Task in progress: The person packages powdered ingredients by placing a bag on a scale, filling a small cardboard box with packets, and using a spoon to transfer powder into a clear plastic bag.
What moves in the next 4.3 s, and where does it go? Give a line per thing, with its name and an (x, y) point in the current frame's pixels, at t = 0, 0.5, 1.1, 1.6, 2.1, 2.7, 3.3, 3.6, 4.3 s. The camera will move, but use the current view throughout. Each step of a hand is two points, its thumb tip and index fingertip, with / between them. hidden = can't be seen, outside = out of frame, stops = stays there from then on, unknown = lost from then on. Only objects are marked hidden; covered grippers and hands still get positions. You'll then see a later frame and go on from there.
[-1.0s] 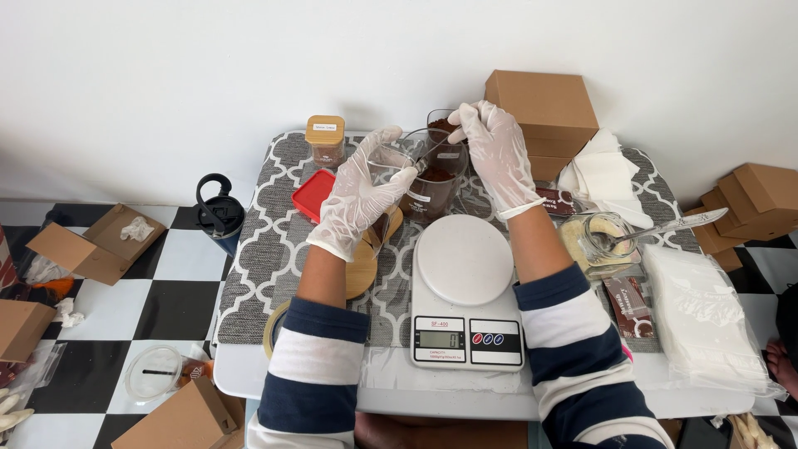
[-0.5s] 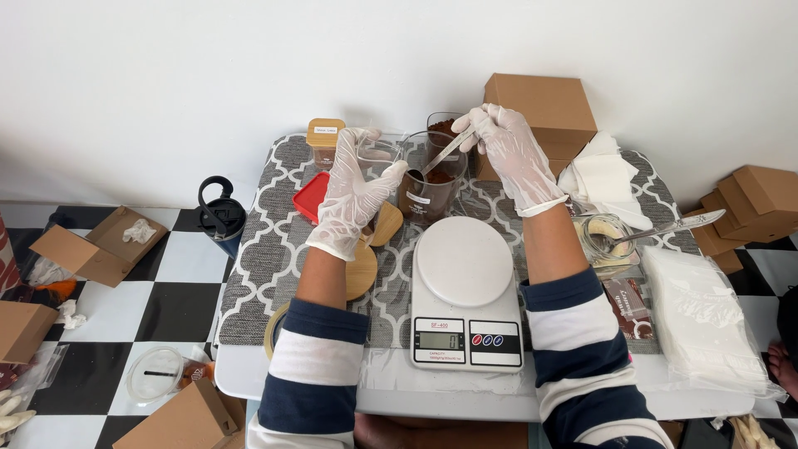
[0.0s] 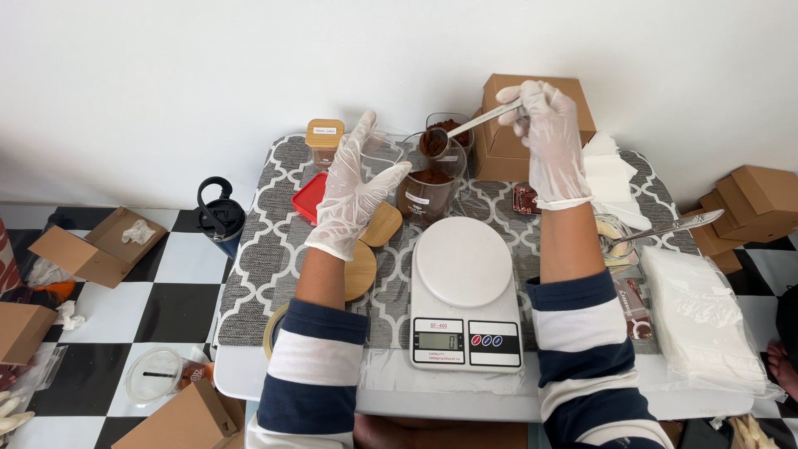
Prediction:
long-handled metal measuring spoon: (473, 123) (456, 112) (413, 145) (413, 137) (471, 110) (446, 155) (445, 150) (434, 147) (443, 148)
left hand: (407, 170)/(370, 114) (412, 172)/(370, 112) (414, 171)/(378, 119) (405, 162)/(368, 112) (403, 158)/(378, 118) (420, 173)/(399, 130) (419, 172)/(400, 130) (419, 172)/(398, 129) (412, 167)/(372, 118)
right hand: (525, 83)/(503, 97) (525, 72)/(498, 90) (450, 121)/(433, 127) (460, 118)/(445, 119) (524, 68)/(502, 86) (456, 117)/(454, 131) (457, 114)/(454, 127) (462, 114)/(450, 122) (479, 106)/(463, 117)

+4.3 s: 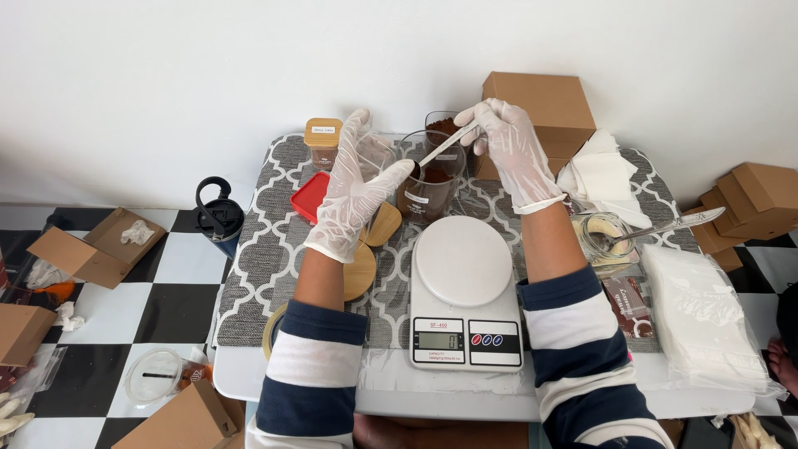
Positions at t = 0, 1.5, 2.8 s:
long-handled metal measuring spoon: (443, 147) (427, 143) (425, 153)
left hand: (411, 166)/(371, 118) (425, 181)/(390, 128) (407, 177)/(405, 142)
right hand: (479, 105)/(462, 116) (461, 114)/(443, 119) (443, 125)/(439, 132)

